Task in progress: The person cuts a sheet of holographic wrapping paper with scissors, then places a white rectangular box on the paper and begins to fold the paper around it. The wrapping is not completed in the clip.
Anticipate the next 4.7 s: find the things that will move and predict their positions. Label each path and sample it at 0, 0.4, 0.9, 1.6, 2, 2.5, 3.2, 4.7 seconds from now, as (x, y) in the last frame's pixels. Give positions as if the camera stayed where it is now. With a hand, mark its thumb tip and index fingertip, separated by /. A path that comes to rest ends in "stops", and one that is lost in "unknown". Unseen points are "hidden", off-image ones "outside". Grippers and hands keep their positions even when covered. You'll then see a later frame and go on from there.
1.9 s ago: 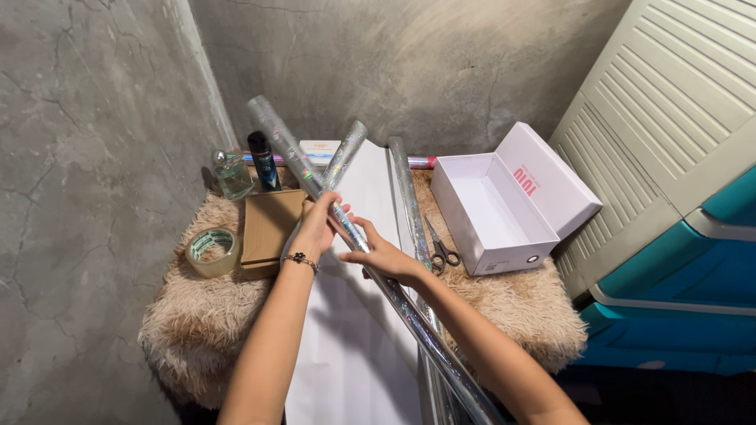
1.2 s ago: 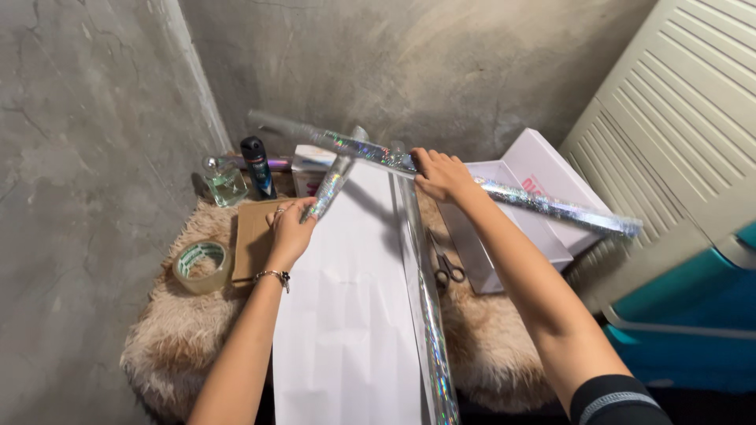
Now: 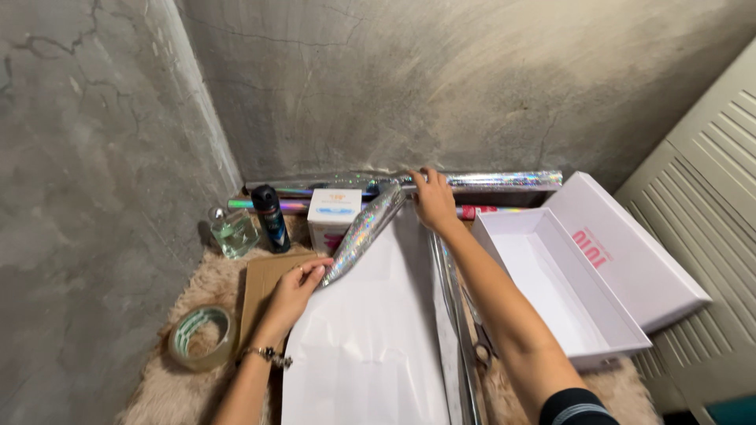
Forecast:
silver holographic wrapping paper roll: (408, 183) (415, 233) stops
white-backed holographic wrapping paper sheet: (371, 325) (372, 370) (391, 395) (388, 397) (396, 400) outside (403, 421) outside
open white rectangular box: (553, 287) (553, 287) (553, 287) (540, 283) (550, 278) (409, 303) (454, 315) (398, 320)
left hand: (322, 269)/(332, 263) (324, 310)/(319, 274) (302, 337)/(313, 299) (311, 353)/(307, 308) (319, 356)/(315, 310) (320, 356)/(313, 308) (329, 341)/(341, 306) (343, 335)/(307, 305)
right hand: (415, 197)/(409, 171) (432, 281)/(430, 263) (472, 342)/(449, 314) (510, 336)/(533, 300) (504, 322)/(516, 305) (367, 367)/(380, 332) (397, 372)/(415, 338) (481, 333)/(480, 312)

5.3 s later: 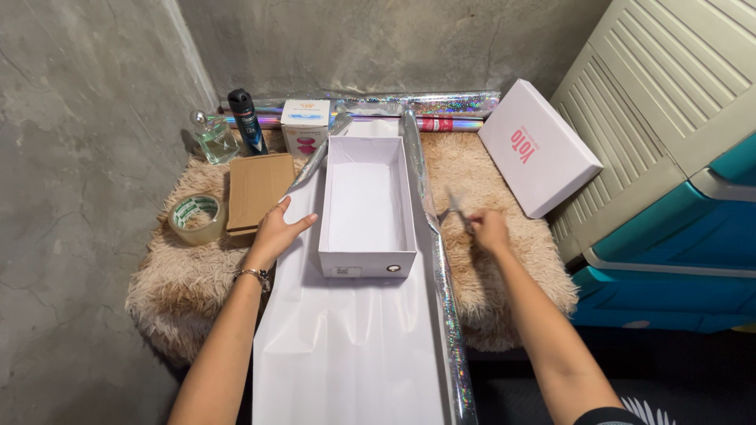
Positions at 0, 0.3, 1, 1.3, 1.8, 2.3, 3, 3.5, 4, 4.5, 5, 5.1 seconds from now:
white-backed holographic wrapping paper sheet: (357, 290) (355, 290) (376, 291) (380, 290) (378, 290) (386, 289) (396, 294) stops
open white rectangular box: (366, 207) (366, 207) (382, 205) (392, 207) stops
black-handled scissors: (461, 215) (481, 215) (488, 216) stops
left hand: (315, 217)/(285, 199) (314, 215)/(287, 198) (344, 224)/(313, 191) (356, 222)/(332, 184) (338, 201)/(332, 182) (342, 191)/(344, 161) (358, 201)/(359, 183) (358, 193)/(354, 177) (355, 202)/(329, 183) (347, 204)/(347, 196) (353, 194)/(356, 192) (354, 201)/(357, 185)
right hand: (474, 223)/(470, 217) (507, 230)/(503, 221) (472, 191)/(462, 177) (430, 192)/(448, 174) (427, 201)/(434, 173) (435, 195)/(435, 173) (428, 201)/(418, 164) (423, 186)/(441, 167) (431, 192)/(439, 190) (430, 193)/(433, 173) (424, 194)/(419, 183) (421, 195)/(415, 183)

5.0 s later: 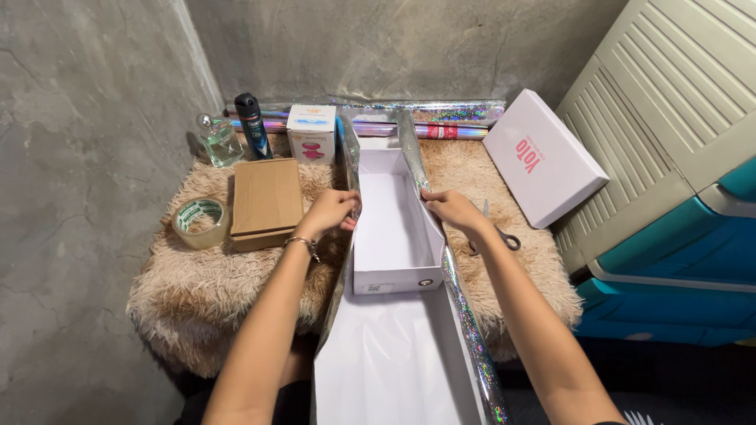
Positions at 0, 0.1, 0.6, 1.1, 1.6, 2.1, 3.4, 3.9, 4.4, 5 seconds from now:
left hand: (356, 202)/(359, 200) (357, 209)/(360, 193) (356, 215)/(361, 202) (358, 216)/(361, 201) (354, 213)/(359, 185) (355, 217)/(354, 181) (363, 228)/(355, 200) (357, 229)/(353, 194) (359, 215)/(363, 204) (362, 212)/(348, 196)
right hand: (428, 205)/(422, 193) (425, 206)/(419, 193) (435, 215)/(422, 201) (433, 200)/(424, 192) (435, 200)/(423, 173) (430, 205)/(422, 184) (443, 237)/(444, 190) (420, 221)/(434, 193) (439, 209)/(433, 197) (433, 209)/(433, 180)

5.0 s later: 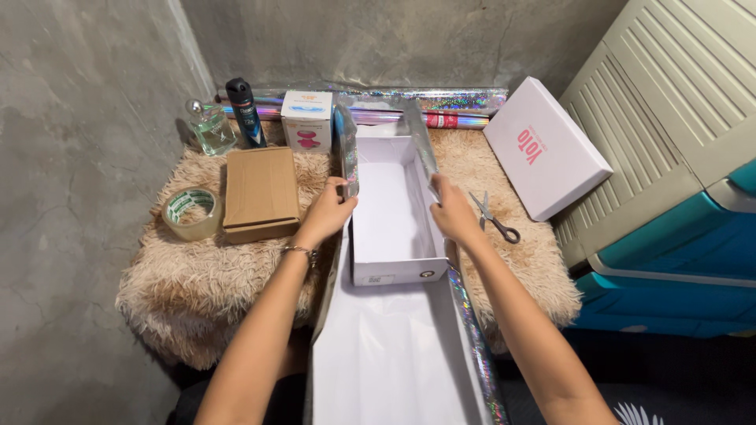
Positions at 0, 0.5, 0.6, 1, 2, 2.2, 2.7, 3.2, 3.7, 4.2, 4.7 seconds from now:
white-backed holographic wrapping paper sheet: (392, 296) (390, 290) (390, 293) (393, 303) (381, 129) (377, 128) (373, 130) stops
left hand: (357, 201)/(343, 185) (359, 162)/(339, 152) (355, 155)/(346, 152) (360, 141)/(351, 133) (352, 154)/(360, 134) (352, 154)/(360, 134) (352, 154)/(359, 134) (351, 155)/(360, 135) stops
right hand: (430, 199)/(431, 170) (419, 161)/(421, 134) (415, 160)/(411, 133) (410, 147)/(397, 141) (423, 131)/(416, 116) (409, 137)/(401, 121) (393, 137)/(382, 127) (390, 145)/(385, 126) stops

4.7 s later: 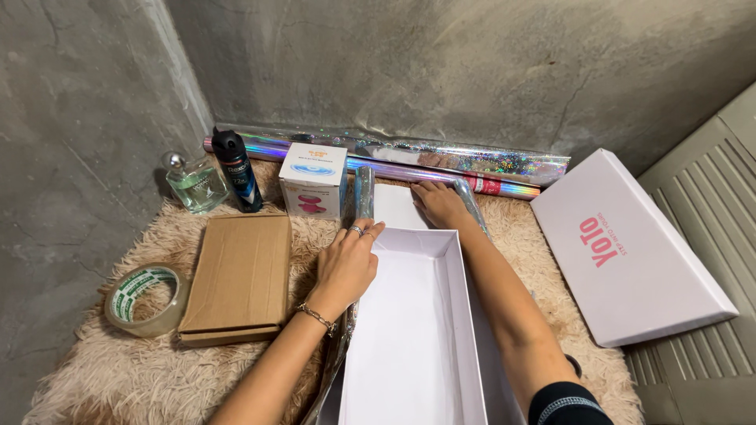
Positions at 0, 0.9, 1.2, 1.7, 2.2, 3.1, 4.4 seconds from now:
white-backed holographic wrapping paper sheet: (397, 208) (496, 340) outside outside outside outside outside
open white rectangular box: (411, 328) (412, 327) (413, 331) (415, 330) (416, 328) (420, 323) (419, 305)
left hand: (366, 255)/(380, 226) (365, 249)/(373, 220) (365, 248)/(356, 203) (322, 237)/(315, 209) (323, 236)/(340, 214) (324, 235)/(325, 207) (375, 251)/(364, 221)
right hand: (416, 204)/(415, 186) (434, 211)/(431, 189) (427, 237)/(429, 200) (431, 231)/(439, 205) (431, 238)/(434, 198) (408, 227)/(422, 176) (420, 217)/(423, 172)

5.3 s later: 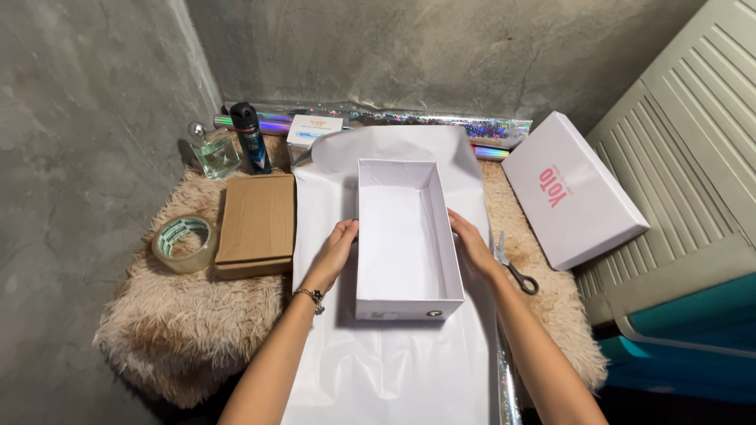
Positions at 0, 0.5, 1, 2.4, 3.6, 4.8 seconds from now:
white-backed holographic wrapping paper sheet: (396, 336) (396, 336) (396, 336) (344, 311) (397, 354) (394, 357)
open white rectangular box: (404, 238) (406, 267) (409, 251) (408, 250) (408, 257) (406, 261)
left hand: (356, 222)/(360, 225) (357, 258)/(360, 250) (364, 241)/(360, 237) (367, 225)/(356, 197) (373, 201)/(367, 171) (363, 172)/(367, 178)
right hand: (451, 217)/(441, 210) (455, 265)/(443, 257) (461, 245)/(446, 246) (410, 175)/(406, 149) (423, 180)/(423, 172) (425, 179)/(422, 177)

